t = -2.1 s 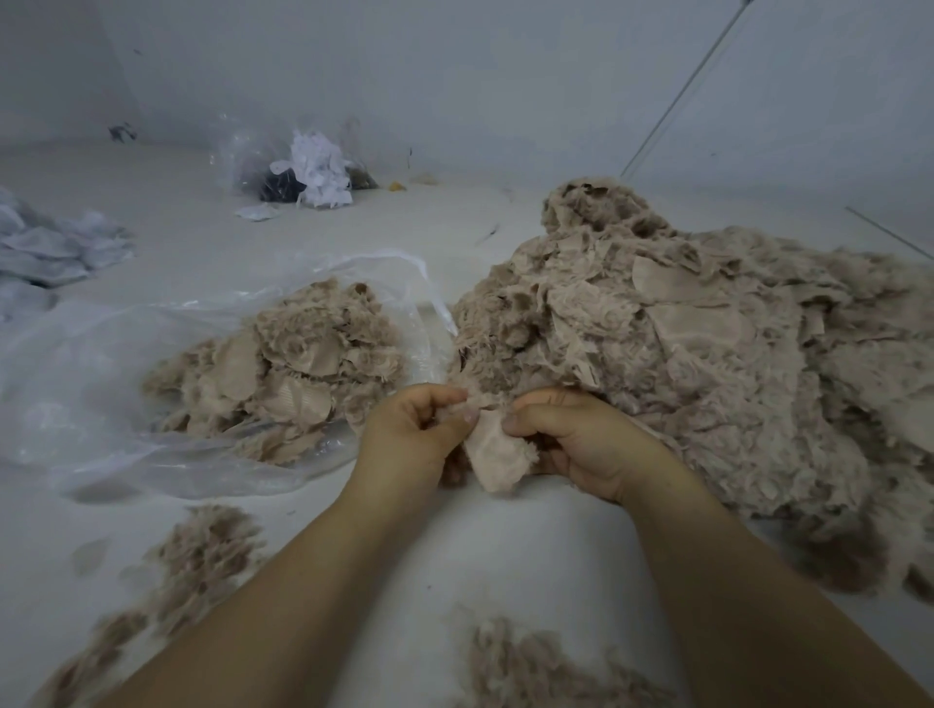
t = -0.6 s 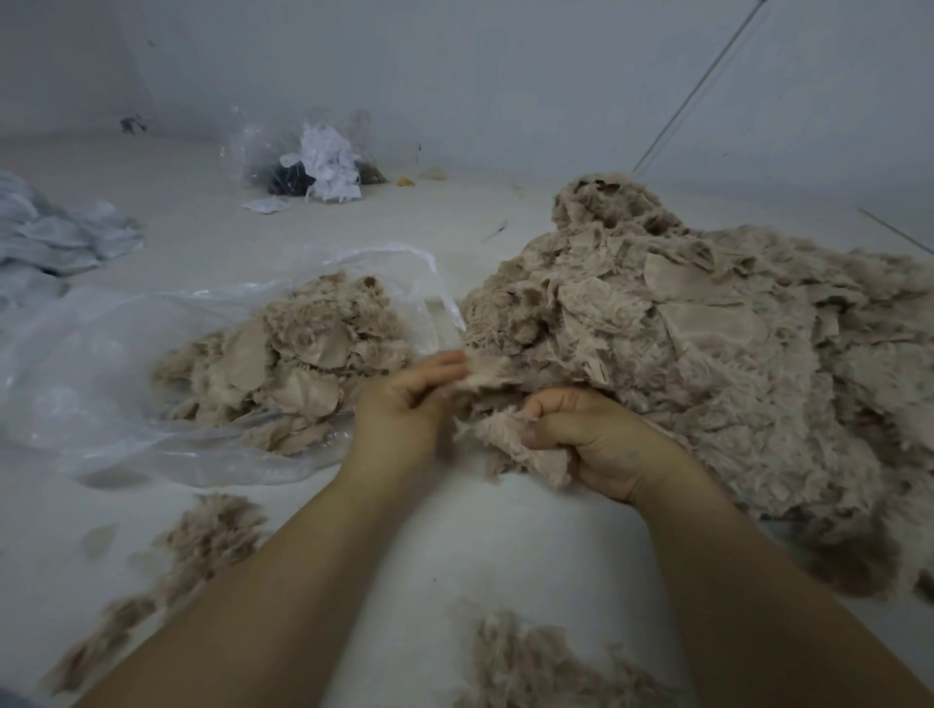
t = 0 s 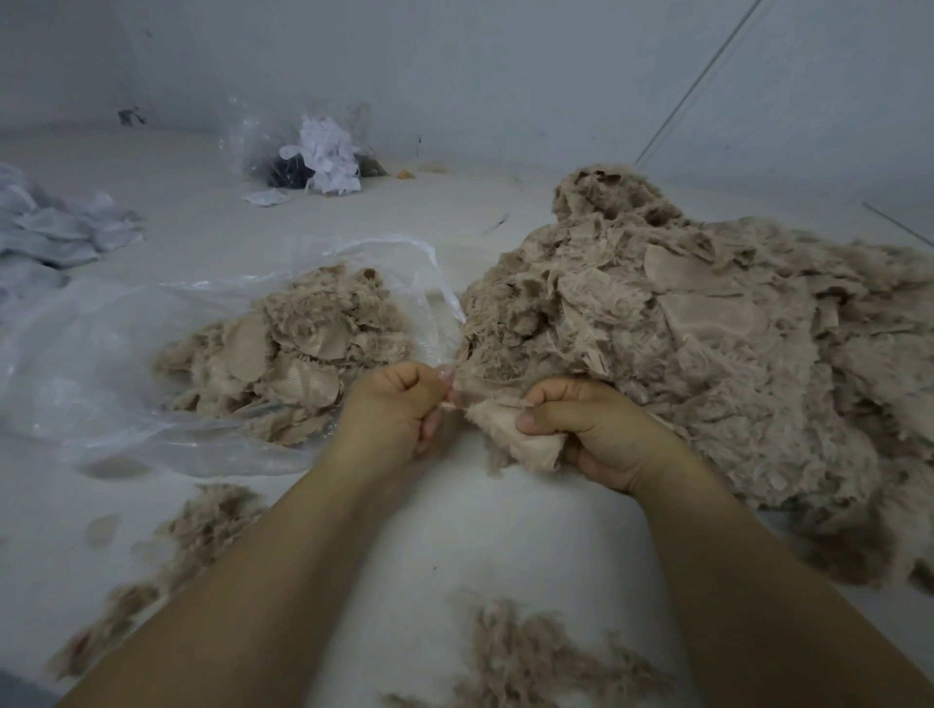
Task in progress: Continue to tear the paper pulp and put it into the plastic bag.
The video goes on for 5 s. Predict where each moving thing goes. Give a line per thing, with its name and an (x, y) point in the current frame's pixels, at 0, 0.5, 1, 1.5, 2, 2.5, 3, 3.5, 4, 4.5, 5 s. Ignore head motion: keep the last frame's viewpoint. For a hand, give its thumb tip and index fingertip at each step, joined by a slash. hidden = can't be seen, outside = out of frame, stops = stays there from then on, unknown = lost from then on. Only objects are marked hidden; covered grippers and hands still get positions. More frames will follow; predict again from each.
flat beige pulp piece: (514, 429) (506, 419) (496, 407) (293, 337) stops
small beige pulp scrap: hidden hidden hidden (500, 415) (520, 424) (513, 427) (514, 415) (468, 392) hidden hidden hidden
ragged beige pulp piece: hidden hidden hidden hidden hidden hidden hidden (495, 442) (498, 423) (485, 403) (488, 398)
left hand: (452, 370)/(453, 405) (499, 539)/(524, 553) (487, 405)/(491, 443) (485, 417)/(492, 410) (519, 396)/(517, 417) (456, 381)/(463, 401) (510, 425)/(485, 468) (466, 393)/(471, 418) (521, 448)/(494, 424) (473, 383)/(483, 389) (477, 381)/(469, 406)
right hand: (518, 428)/(529, 423) (511, 413)/(527, 411) (510, 404)/(512, 415) (516, 379)/(523, 409) (501, 394)/(511, 412) (513, 402)/(509, 418) (510, 393)/(507, 415) (503, 408)/(514, 425) (509, 385)/(520, 413) (497, 416)/(484, 385) (505, 391)/(514, 418)

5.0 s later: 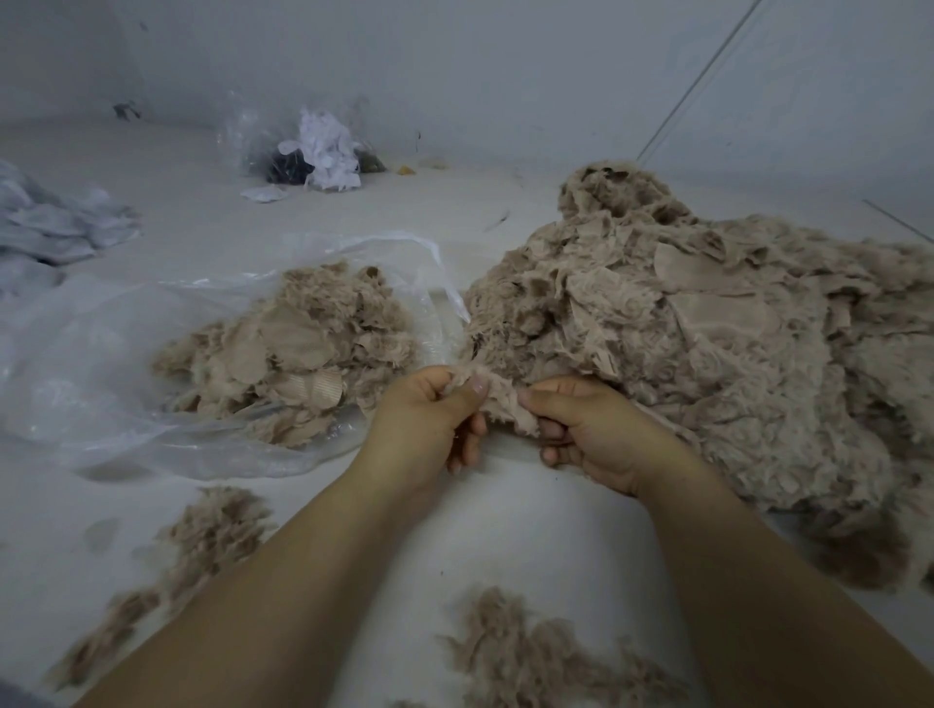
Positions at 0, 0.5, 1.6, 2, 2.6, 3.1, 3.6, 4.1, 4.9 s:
ragged beige pulp piece: (495, 399) (512, 407) (494, 412) (497, 417) (496, 418) (504, 419) (503, 410) (504, 411) (288, 271)
left hand: (483, 381)/(475, 407) (478, 402)/(487, 416) (483, 395)/(484, 422) (482, 392)/(482, 409) (498, 432)/(498, 418) (485, 424)/(488, 418) (471, 418)/(476, 421) (485, 399)/(493, 410) (424, 340)/(422, 332)
right hand: (512, 392)/(521, 420) (512, 398)/(512, 424) (515, 410)/(514, 419) (507, 404)/(504, 419) (498, 405)/(512, 420) (499, 399)/(509, 416) (504, 401)/(516, 411) (505, 397)/(514, 407) (515, 382)/(523, 405)

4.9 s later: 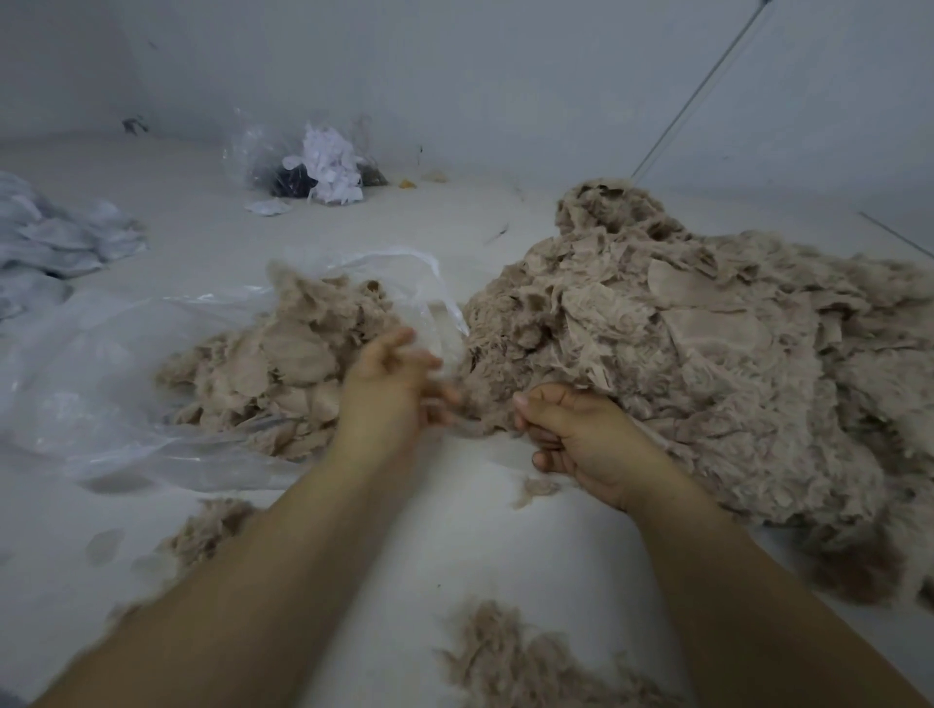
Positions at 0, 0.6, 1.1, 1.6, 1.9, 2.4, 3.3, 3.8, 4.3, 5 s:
thin beige pulp shred: (489, 400) (498, 405) (505, 411) (507, 405) (488, 389) hidden hidden hidden hidden hidden
smooth beige pulp flake: hidden hidden hidden hidden hidden (500, 415) (496, 411) (492, 415) (490, 408) (513, 443)
left hand: (422, 354)/(421, 346) (475, 405)/(480, 407) (526, 459)/(509, 435) (510, 423)/(511, 450) (479, 414)/(478, 438) (465, 402)/(473, 403) (470, 417)/(480, 372) (463, 420)/(484, 402) (454, 385)/(465, 384) (487, 395)/(490, 408)
right hand: (512, 395)/(519, 419) (516, 389)/(500, 382) (542, 368)/(503, 380) (524, 374)/(496, 378) (527, 373)/(508, 390) (517, 383)/(510, 386) (514, 374)/(513, 412) (508, 390)/(501, 425) (501, 407)/(508, 428) (502, 412)/(502, 434)

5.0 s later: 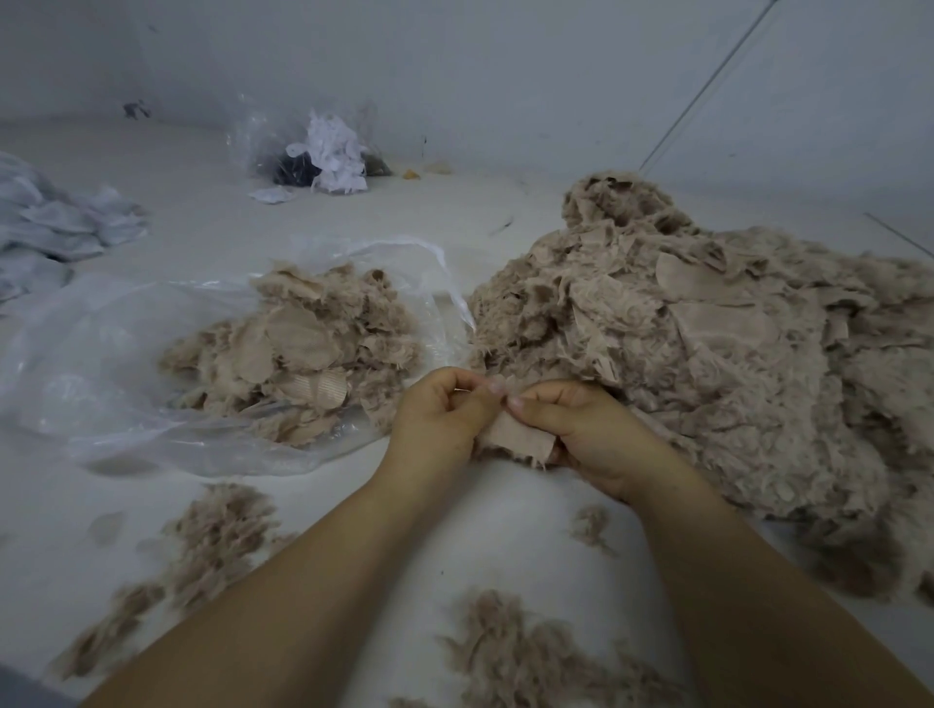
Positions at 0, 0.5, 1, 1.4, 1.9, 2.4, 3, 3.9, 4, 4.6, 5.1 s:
smooth beige pulp flake: (517, 434) (517, 421) (506, 414) (471, 365) (347, 353) hidden hidden hidden hidden hidden hidden
crumpled beige pulp piece: hidden hidden hidden hidden hidden hidden hidden (507, 415) (509, 423) (506, 419) (510, 440)
left hand: (492, 385)/(495, 398) (494, 384)/(485, 429) (493, 401)/(481, 434) (445, 354)/(456, 388) (519, 424)/(507, 430) (531, 495)/(516, 507) (571, 479)/(548, 456) (487, 381)/(504, 413) (491, 392)/(508, 406) (488, 382)/(499, 436) (522, 390)/(502, 406)
right hand: (507, 402)/(507, 424) (514, 391)/(498, 408) (516, 382)/(507, 401) (518, 382)/(522, 414) (532, 371)/(502, 392) (533, 373)/(511, 396) (531, 375)/(507, 394) (508, 375)/(504, 410) (494, 397)/(503, 420) (520, 406)/(536, 417) (492, 413)/(496, 438)

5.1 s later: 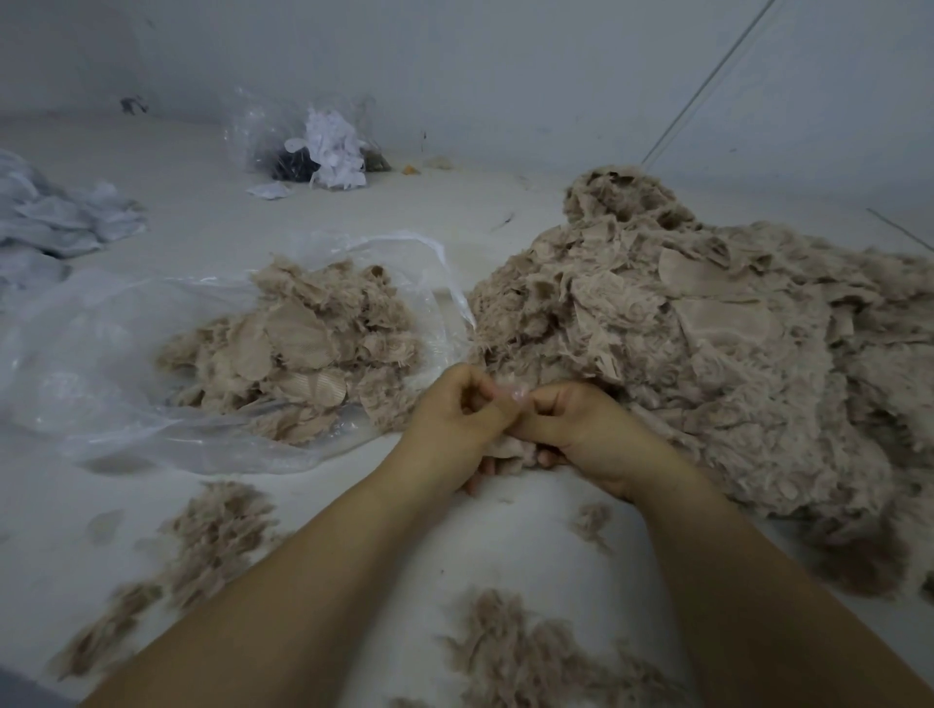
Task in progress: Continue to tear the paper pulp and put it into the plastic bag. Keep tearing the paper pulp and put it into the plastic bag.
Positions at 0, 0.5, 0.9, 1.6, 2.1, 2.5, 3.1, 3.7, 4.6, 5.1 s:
crumpled beige pulp piece: (511, 438) (518, 417) (515, 428) (520, 420) (516, 418) (504, 410) (510, 407) (507, 410) (501, 418) hidden
left hand: (523, 387)/(503, 403) (515, 387)/(514, 410) (507, 413)/(503, 434) (511, 437)/(481, 440) (526, 413)/(510, 458) (531, 419)/(510, 467) (542, 521)/(557, 537) (405, 385)/(420, 374) (386, 365)/(395, 362) (426, 320)/(435, 312)
right hand: (493, 411)/(496, 436) (520, 392)/(513, 402) (501, 401)/(508, 412) (514, 394)/(526, 408) (505, 393)/(507, 419) (514, 395)/(501, 410) (514, 386)/(519, 406) (511, 389)/(521, 414) (506, 398)/(510, 420) (514, 388)/(504, 409)

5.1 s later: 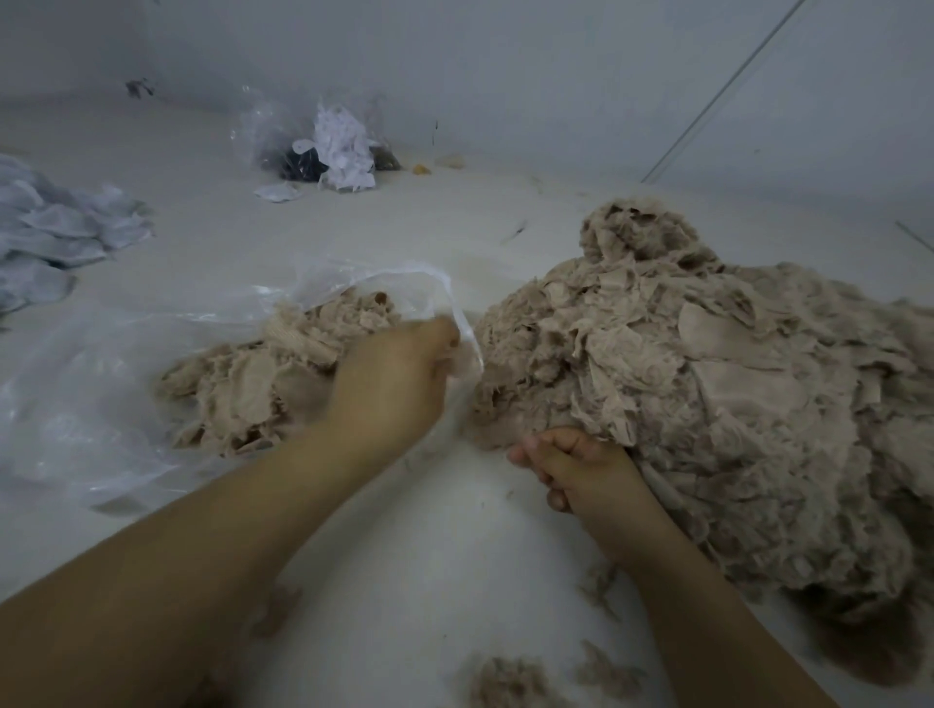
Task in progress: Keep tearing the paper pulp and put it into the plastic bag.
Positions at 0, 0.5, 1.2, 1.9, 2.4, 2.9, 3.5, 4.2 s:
small beige pulp piece: (496, 431) (496, 431) (513, 433) (524, 450) (520, 465) (518, 480) (521, 475) (510, 469)
left hand: (434, 363)/(444, 355) (411, 384)/(413, 387) (501, 447)/(513, 430) (501, 480)/(521, 475) (522, 454)/(509, 464) (537, 426)/(525, 445) (535, 440)/(511, 469) (480, 403)/(476, 459)
right hand: (523, 435)/(512, 459) (523, 438)/(510, 458) (528, 427)/(510, 419) (513, 445)/(512, 447) (526, 440)/(515, 441) (518, 455)/(517, 459) (527, 446)/(532, 455) (519, 439)/(512, 459)

